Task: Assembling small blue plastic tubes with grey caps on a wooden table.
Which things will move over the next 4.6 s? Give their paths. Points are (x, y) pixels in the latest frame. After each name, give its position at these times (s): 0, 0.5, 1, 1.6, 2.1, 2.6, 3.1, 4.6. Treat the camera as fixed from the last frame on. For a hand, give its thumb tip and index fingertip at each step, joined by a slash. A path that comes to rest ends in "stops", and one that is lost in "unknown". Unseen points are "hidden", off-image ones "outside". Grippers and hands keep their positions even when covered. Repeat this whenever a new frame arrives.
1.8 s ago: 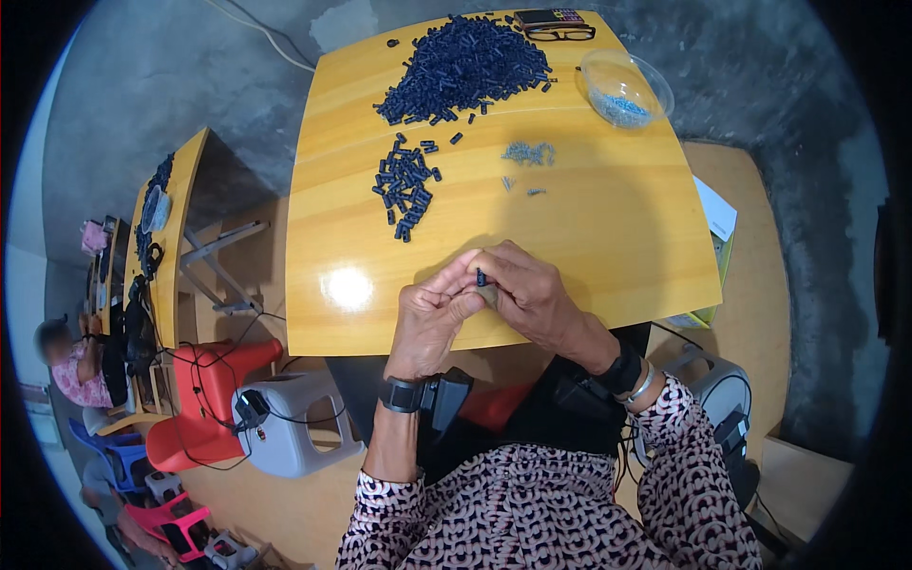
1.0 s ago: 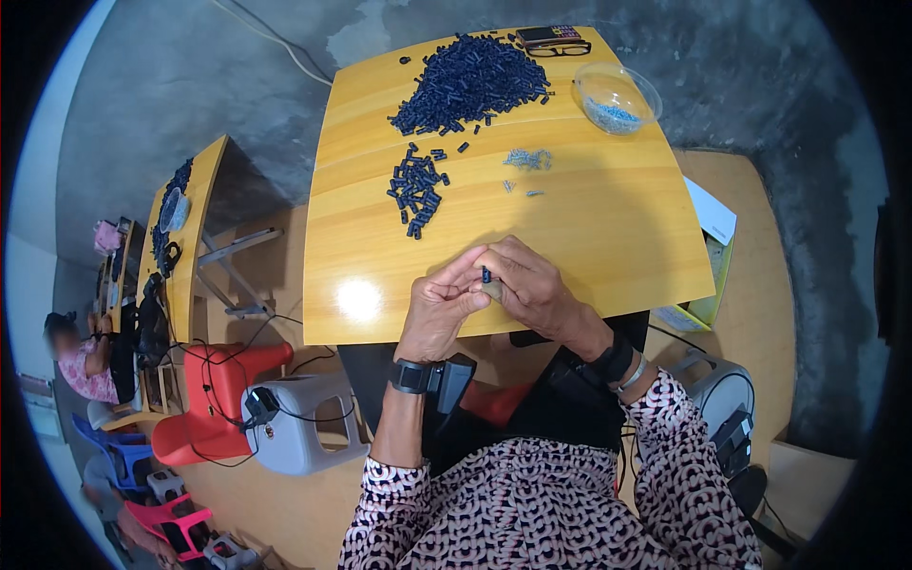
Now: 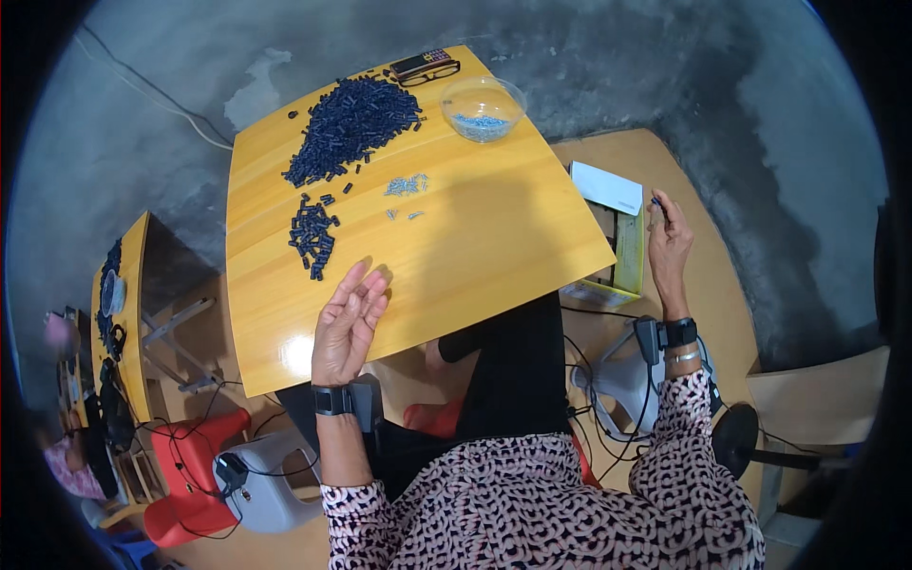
dark blue plastic tube: (348, 188) (348, 188) (355, 186) (344, 231) (354, 285) (352, 294) hidden (345, 293)
left hand: (358, 297)/(365, 266) (365, 296)/(373, 266) (368, 294)/(377, 265) (353, 293)/(354, 263) (357, 293)/(358, 271) (348, 301)/(352, 285) unknown
right hand: (655, 210)/(654, 195) (625, 156)/(621, 134) (370, 176)/(367, 177) (365, 229)/(365, 220) (379, 287)/(366, 276) (386, 294)/(378, 284) (450, 176)/(438, 161) (417, 213)/(421, 209)

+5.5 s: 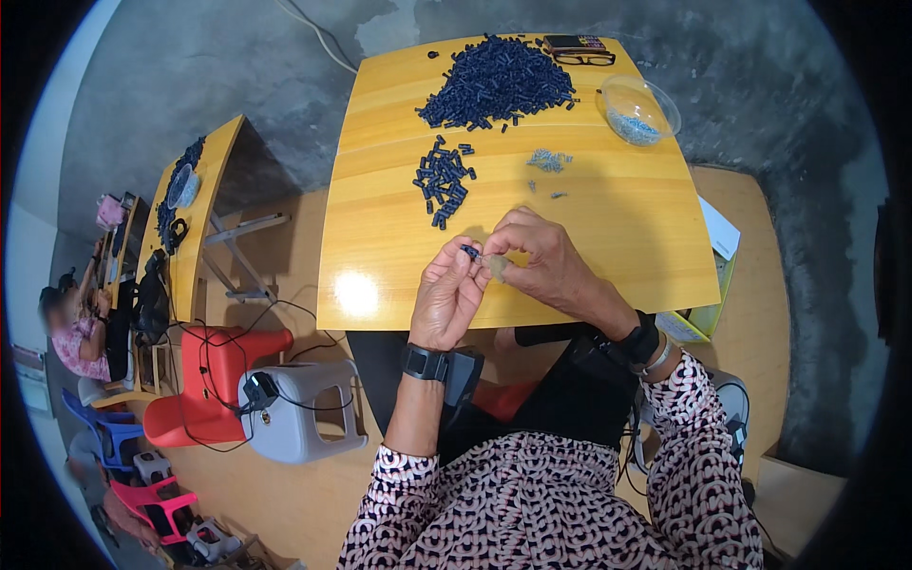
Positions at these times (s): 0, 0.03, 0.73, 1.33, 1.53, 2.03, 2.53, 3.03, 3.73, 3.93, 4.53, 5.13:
right hand: (497, 261)/(500, 254) (497, 261)/(501, 253) (497, 258)/(503, 249) (497, 251)/(490, 245) (494, 257)/(490, 249) (572, 168)/(570, 155) (560, 159)/(552, 155) (569, 206)/(569, 167) (548, 182)/(539, 156) (615, 111)/(608, 96) (625, 127)/(628, 112) (636, 123)/(635, 118)

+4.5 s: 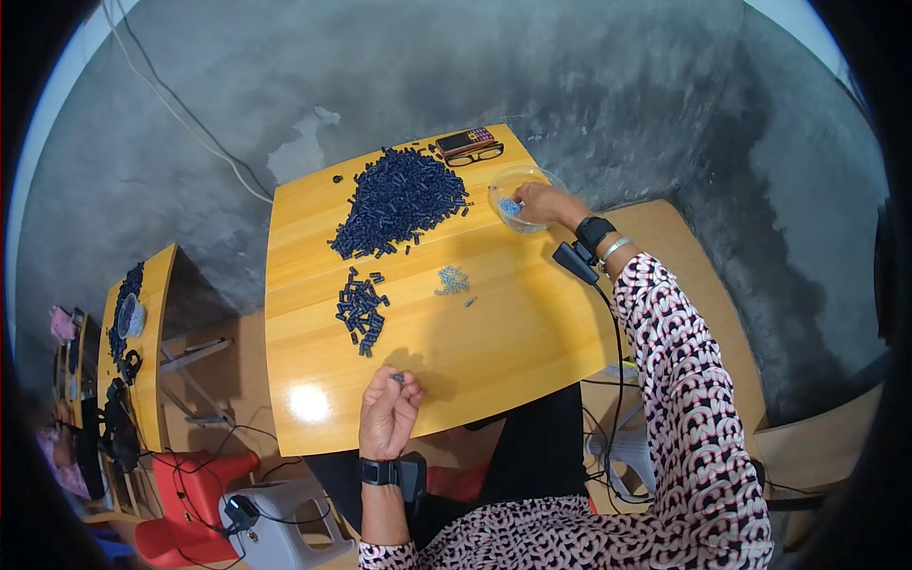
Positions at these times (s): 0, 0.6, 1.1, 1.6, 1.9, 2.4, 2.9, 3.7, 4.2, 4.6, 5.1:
handful of small grey-blue caps: hidden (529, 205) (530, 201) (511, 200) (473, 255) (470, 259) (470, 259) (463, 261) (470, 260) (474, 258) hidden
right hand: (517, 215)/(519, 198) (527, 207)/(526, 203) (525, 198)/(525, 195) (503, 194)/(502, 193) (469, 255)/(467, 254) (491, 266)/(483, 251) (506, 287)/(526, 249) (460, 261)/(466, 229) (443, 269)/(438, 245) (500, 272)/(499, 237) (458, 296)/(458, 235)

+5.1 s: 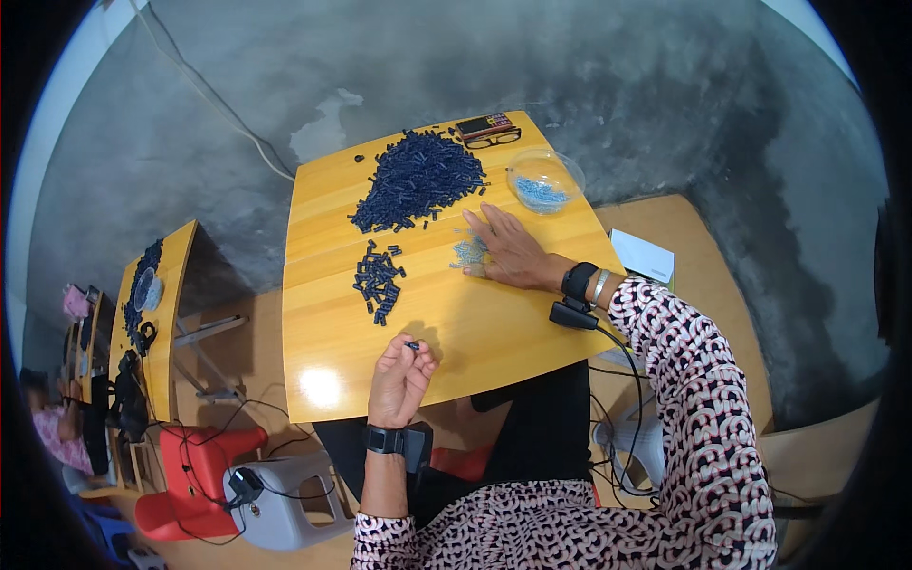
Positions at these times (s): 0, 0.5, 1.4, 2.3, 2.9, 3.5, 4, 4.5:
small grey-blue cap: hidden hidden hidden hidden hidden (422, 300) (421, 336) (423, 339)
right hand: (471, 271)/(474, 213) (454, 267)/(444, 231) (466, 249)/(460, 225) (465, 217)/(464, 218) (433, 220)/(435, 222) (431, 298)/(430, 291) (431, 342)/(421, 327) (433, 345)/(418, 334)

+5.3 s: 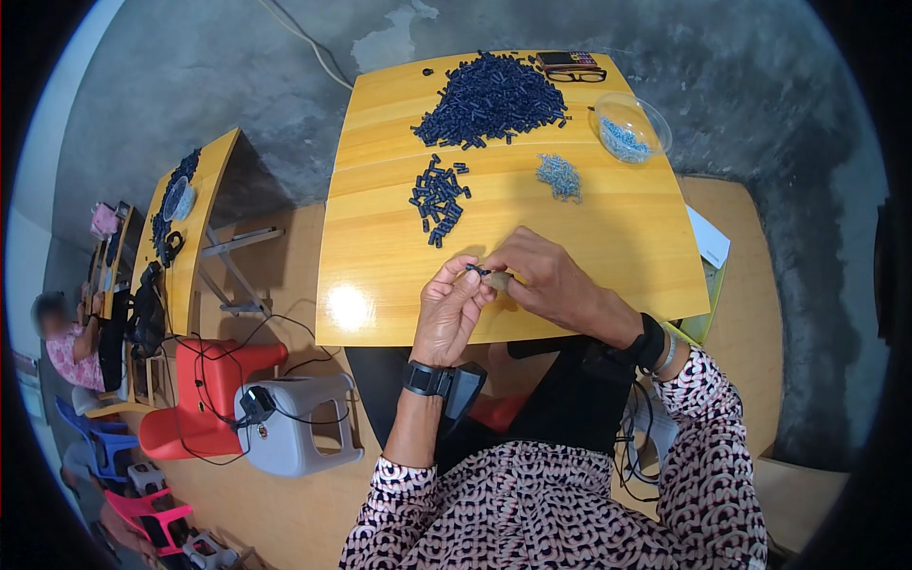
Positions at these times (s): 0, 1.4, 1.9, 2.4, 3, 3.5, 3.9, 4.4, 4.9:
dark blue plastic tube: (473, 268) (476, 270) (477, 270) (479, 272) (482, 273) (482, 276) (487, 278) stops
left hand: (472, 273)/(475, 257) (467, 272)/(476, 256) (467, 274)/(477, 258) (470, 275)/(481, 260) (475, 277)/(483, 260) (476, 279)/(485, 261) (481, 281)/(492, 264) stops
right hand: (501, 281)/(498, 267) (501, 284)/(504, 272) (504, 283)/(504, 273) (507, 282)/(505, 275) (511, 284)/(506, 275) (507, 284)/(499, 260) (499, 292)/(494, 256) (498, 294)/(492, 256) (491, 302)/(483, 257)

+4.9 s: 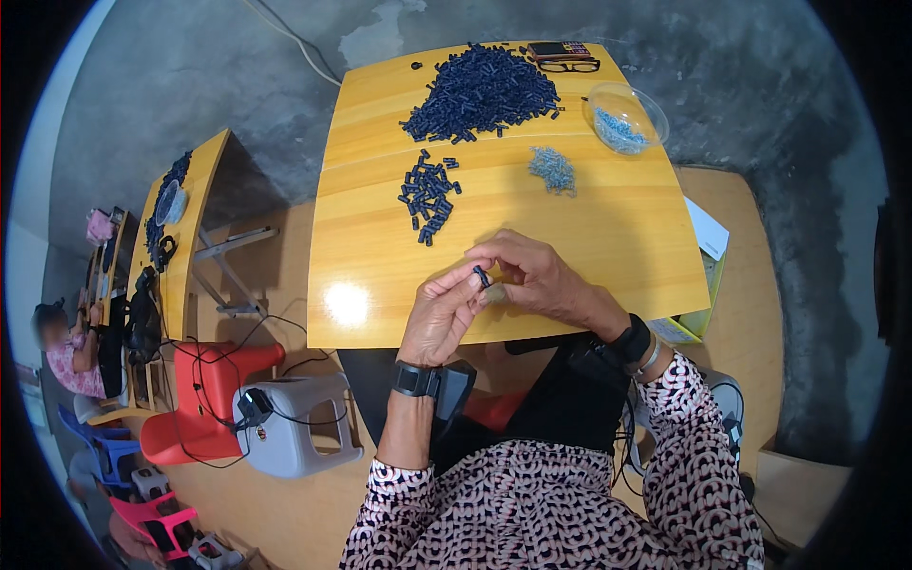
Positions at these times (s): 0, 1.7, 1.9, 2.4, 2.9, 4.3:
left hand: (473, 277)/(486, 262) (476, 280)/(478, 246) (486, 295)/(480, 244) (498, 302)/(487, 245) (496, 298)/(487, 246) (495, 294)/(489, 249)
right hand: (483, 300)/(474, 254) (492, 285)/(483, 269) (497, 280)/(488, 265) (502, 280)/(485, 254) (498, 283)/(488, 258) (497, 283)/(492, 260)

